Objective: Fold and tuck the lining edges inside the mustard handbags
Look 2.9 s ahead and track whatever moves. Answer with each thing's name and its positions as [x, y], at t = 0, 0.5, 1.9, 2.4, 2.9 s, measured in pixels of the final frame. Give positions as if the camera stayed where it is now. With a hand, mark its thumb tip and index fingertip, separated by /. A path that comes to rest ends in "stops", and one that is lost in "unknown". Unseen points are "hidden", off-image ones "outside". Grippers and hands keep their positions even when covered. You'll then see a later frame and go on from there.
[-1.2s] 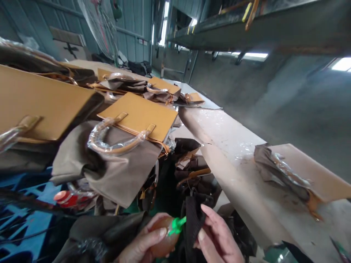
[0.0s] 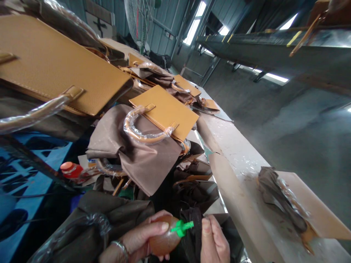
orange squeeze bottle with green nozzle: [166, 235] [165, 237] [162, 237] [162, 230] [161, 228]
black cloth: [192, 234] [200, 243] [205, 241] [195, 233] [188, 232]
left hand: [168, 224]/[174, 221] [167, 226]/[174, 225] [165, 223]/[173, 226] [164, 217]/[172, 219] [166, 218]/[172, 218]
right hand: [205, 217]/[199, 225] [200, 215]/[208, 238] [218, 208]/[214, 207] [209, 223]/[208, 221] [194, 217]/[207, 238]

